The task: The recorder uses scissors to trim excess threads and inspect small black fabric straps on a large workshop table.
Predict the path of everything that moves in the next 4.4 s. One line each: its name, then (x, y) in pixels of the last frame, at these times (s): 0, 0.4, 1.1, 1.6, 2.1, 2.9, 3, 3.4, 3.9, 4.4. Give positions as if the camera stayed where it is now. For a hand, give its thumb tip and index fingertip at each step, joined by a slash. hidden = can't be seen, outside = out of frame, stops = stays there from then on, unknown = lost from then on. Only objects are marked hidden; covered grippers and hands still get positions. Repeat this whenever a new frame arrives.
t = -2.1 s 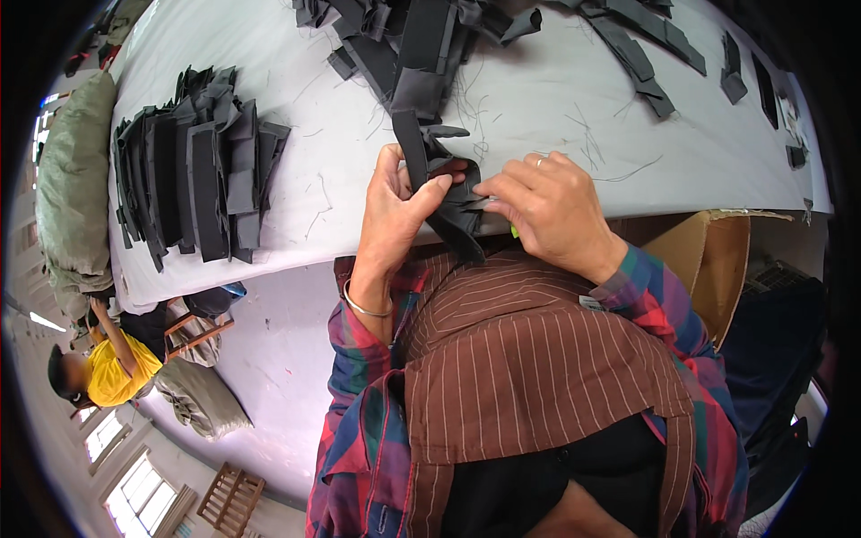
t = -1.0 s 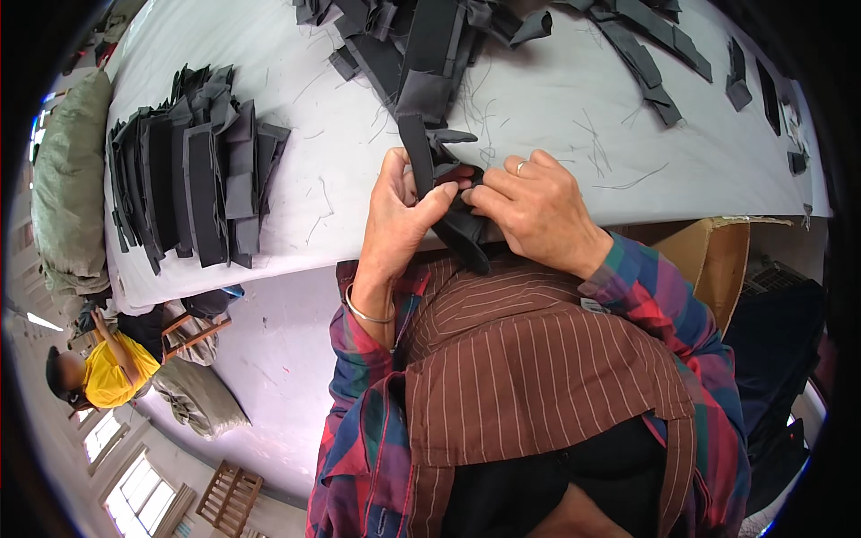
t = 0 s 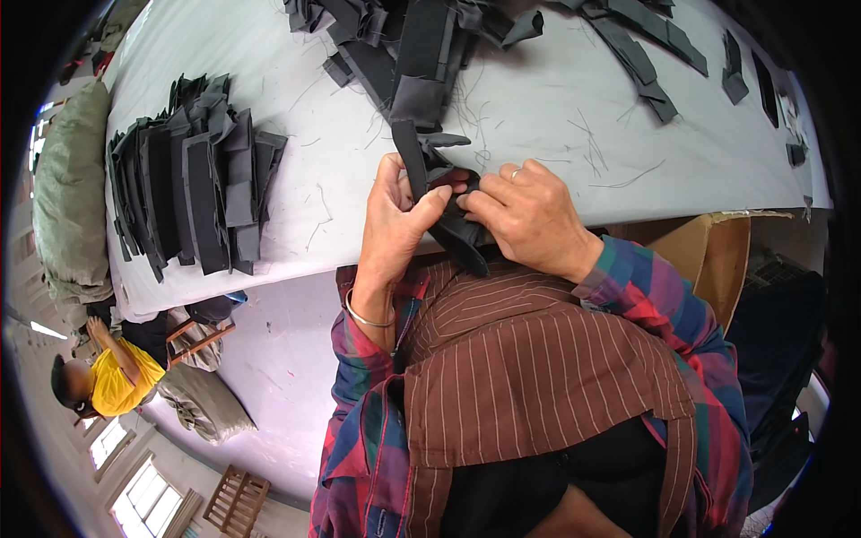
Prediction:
thread snips with neon green cord: (470, 215) (468, 207) (467, 214) (477, 200) (563, 163) (563, 141) (555, 138) (578, 135) (679, 135) (683, 53)
black fabric strap: (439, 203) (439, 203) (438, 202) (436, 203) (436, 258) hidden hidden hidden hidden hidden
left hand: (446, 187)/(430, 163) (445, 188)/(430, 162) (444, 187)/(428, 162) (440, 186)/(425, 162) (438, 255)/(441, 195) (270, 352)/(344, 233) (297, 427)/(378, 324) (377, 434)/(507, 288) (585, 321)/(613, 294) outside
right hand: (477, 212)/(481, 207) (480, 212)/(483, 205) (474, 215)/(481, 210) (487, 204)/(485, 193) (545, 166)/(538, 164) (544, 143)/(531, 142) (538, 145)/(527, 144) (570, 140)/(549, 143) (676, 130)/(647, 124) (661, 52)/(664, 29)

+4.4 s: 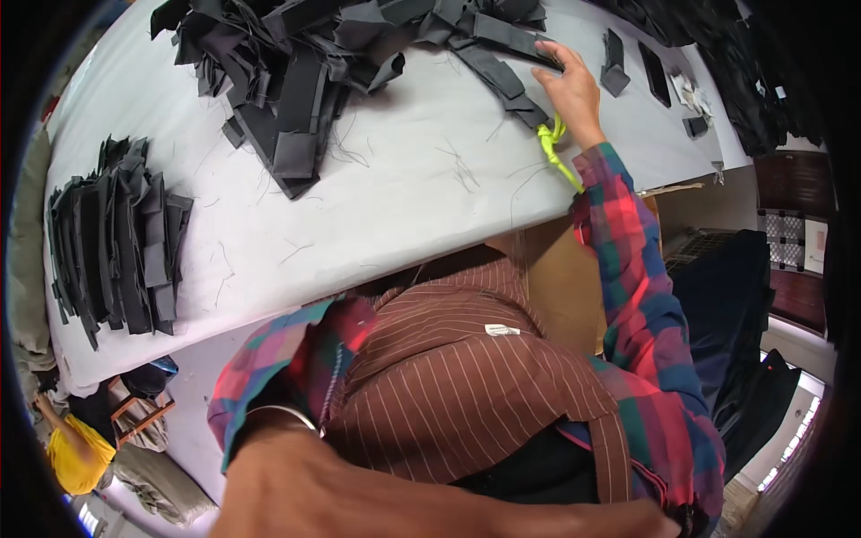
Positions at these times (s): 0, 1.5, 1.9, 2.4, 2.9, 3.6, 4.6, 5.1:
thread snips with neon green cord: (552, 59) (378, 182) (332, 201) (361, 172) (372, 158) (365, 159) (374, 249) (386, 170)
black fabric strap: (515, 40) (292, 232) (292, 241) (295, 248) (303, 256) (311, 239) (292, 244) (331, 140)
left hand: outside (244, 218)/(312, 205) (247, 224)/(317, 211) (255, 227)/(300, 209) (261, 235)/(315, 226) (275, 232)/(321, 217) (263, 230)/(304, 218) (235, 213)/(273, 164)
right hand: (529, 64)/(532, 41) (364, 202)/(354, 169) (340, 211)/(324, 191) (353, 183)/(349, 162) (356, 166)/(354, 149) (347, 175)/(353, 160) (373, 259)/(360, 235) (349, 201)/(360, 195)

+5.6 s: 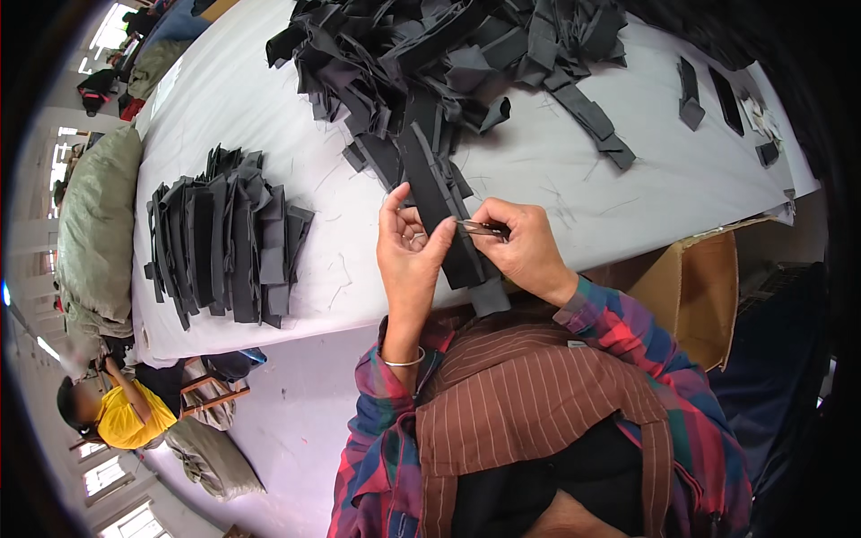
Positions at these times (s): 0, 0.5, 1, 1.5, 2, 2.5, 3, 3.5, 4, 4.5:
thread snips with neon green cord: (484, 229) (489, 215) (489, 208) (509, 237) (505, 235) (504, 236) (505, 220) (498, 221) (505, 260) (500, 251)
black fabric strap: (441, 213) (444, 231) (452, 233) (432, 235) (436, 236) (436, 242) (456, 242) (459, 250) (435, 245) (451, 247)
left hand: (448, 220)/(408, 188) (434, 230)/(414, 203) (431, 237)/(428, 216) (417, 234)/(420, 212) (423, 237)/(425, 216) (430, 238)/(425, 219) (428, 236)/(443, 220) (462, 252)/(445, 231) (444, 241)/(428, 221) (478, 272)/(443, 214)
right hand: (468, 226)/(480, 233) (471, 221)/(479, 232) (470, 217)/(479, 229) (502, 252)/(492, 228) (506, 243)/(502, 228) (501, 251)/(494, 233) (481, 239)/(484, 235) (478, 242)/(474, 230) (482, 283)/(479, 241) (479, 262)/(478, 252)

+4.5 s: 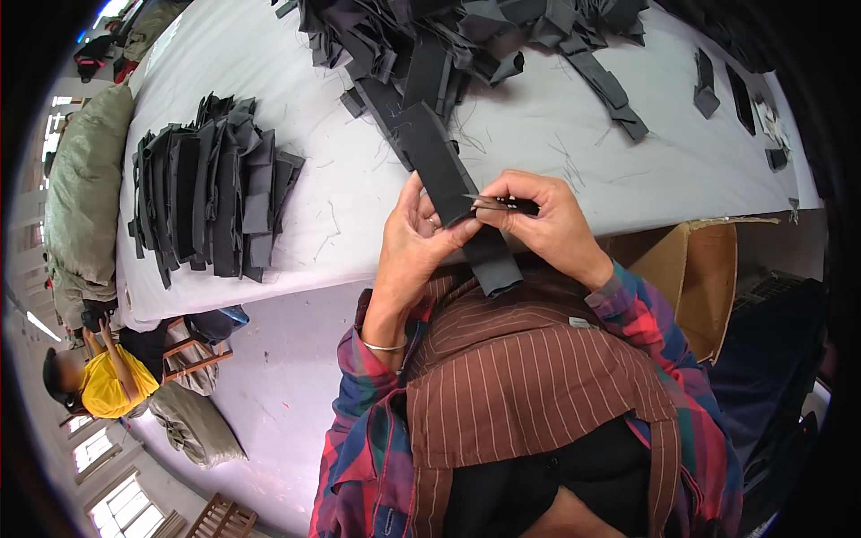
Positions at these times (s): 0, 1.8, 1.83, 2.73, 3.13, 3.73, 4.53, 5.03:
thread snips with neon green cord: (504, 204) (525, 195) (518, 189) (505, 191) (499, 201) (496, 200) (499, 190) (487, 171)
black fabric strap: (452, 196) (463, 245) (462, 246) (460, 245) (460, 245) (462, 246) (464, 245) (466, 253)
left hand: (479, 225)/(444, 163) (456, 210)/(469, 194) (454, 207)/(470, 195) (440, 199)/(466, 188) (442, 200)/(468, 190) (444, 199)/(469, 189) (453, 204)/(469, 185) (469, 218)/(464, 174)
right hand: (482, 214)/(481, 204) (507, 213)/(491, 189) (508, 207)/(493, 179) (498, 203)/(493, 183) (504, 204)/(495, 186) (501, 206)/(496, 189) (502, 196)/(500, 182) (493, 177)/(495, 163)

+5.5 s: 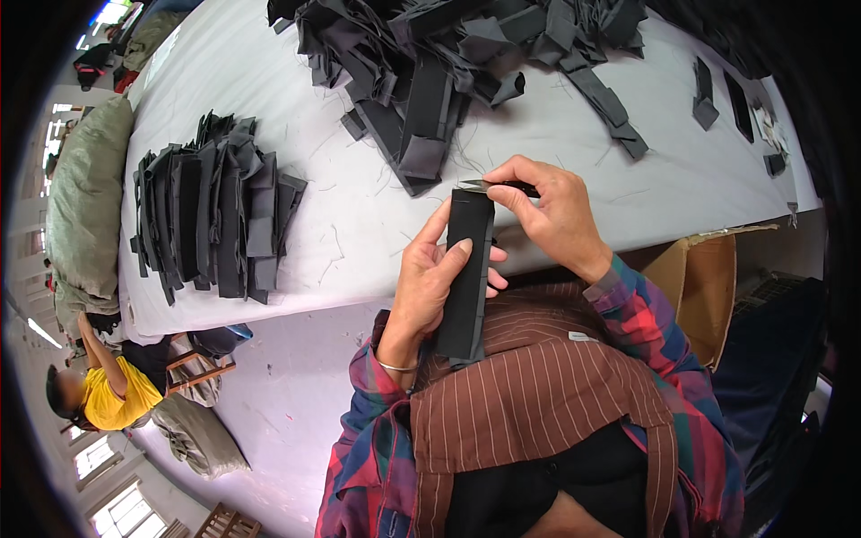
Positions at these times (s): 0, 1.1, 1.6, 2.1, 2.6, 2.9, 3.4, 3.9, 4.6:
thread snips with neon green cord: (498, 187) (489, 200) (491, 203) (516, 203) (530, 165) (507, 234) (489, 236) stops
black fabric strap: (465, 274) (460, 282) (458, 286) (463, 255) (438, 290) (437, 287) (437, 294) (441, 299) (440, 304)
left hand: (470, 240)/(462, 194) (471, 250)/(469, 207) (468, 255)/(465, 208) (452, 262)/(468, 226) (444, 243)/(464, 226) (430, 241)/(460, 229) (444, 245)/(462, 231) (451, 258)/(468, 235) (450, 259)/(468, 238)
right hand: (497, 191)/(498, 182) (496, 206)/(499, 193) (498, 208)/(498, 195) (522, 215)/(483, 219) (535, 173)/(513, 145) (510, 238)/(487, 221) (501, 243)/(482, 223) (502, 237)/(487, 223) (506, 238)/(493, 223)

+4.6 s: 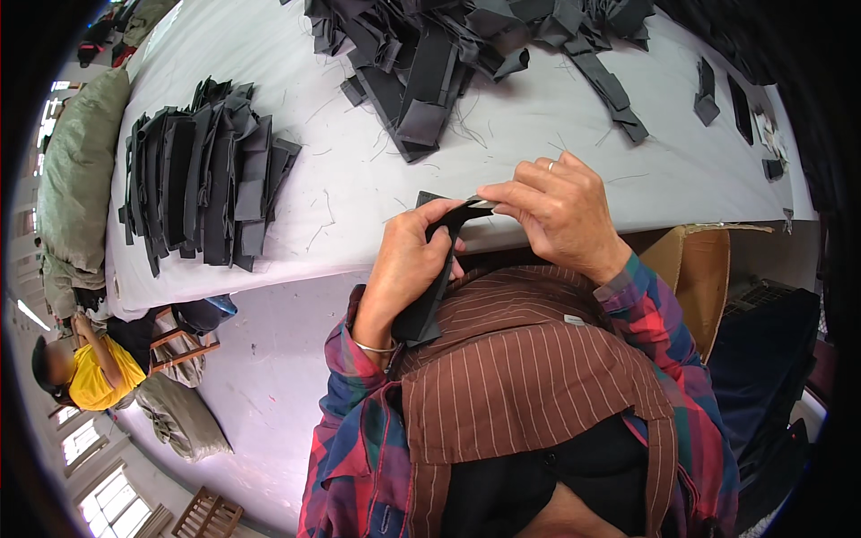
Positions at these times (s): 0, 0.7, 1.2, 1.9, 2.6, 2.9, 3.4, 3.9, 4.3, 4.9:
thread snips with neon green cord: (490, 203) (492, 189) (495, 192) (496, 190) (492, 209) (484, 212) (490, 210) (465, 243) (447, 250) (448, 253)
black fabric strap: (432, 276) (433, 279) (441, 274) (436, 272) (436, 227) (437, 226) (444, 256) (441, 264) stops
left hand: (444, 229)/(464, 209) (447, 229)/(464, 208) (463, 239)/(479, 215) (459, 232)/(475, 209) (413, 209)/(446, 191) (417, 209)/(451, 194) (448, 244)/(432, 191) (446, 275)/(431, 199) (452, 279)/(439, 204) (449, 282)/(442, 210)
right hand: (504, 208)/(492, 192) (510, 191)/(498, 181) (508, 194)/(496, 179) (507, 195)/(503, 182) (488, 217)/(479, 203) (484, 219)/(476, 208) (493, 215)/(487, 203) (474, 245)/(467, 233) (460, 251)/(460, 243) (461, 253)/(463, 243)

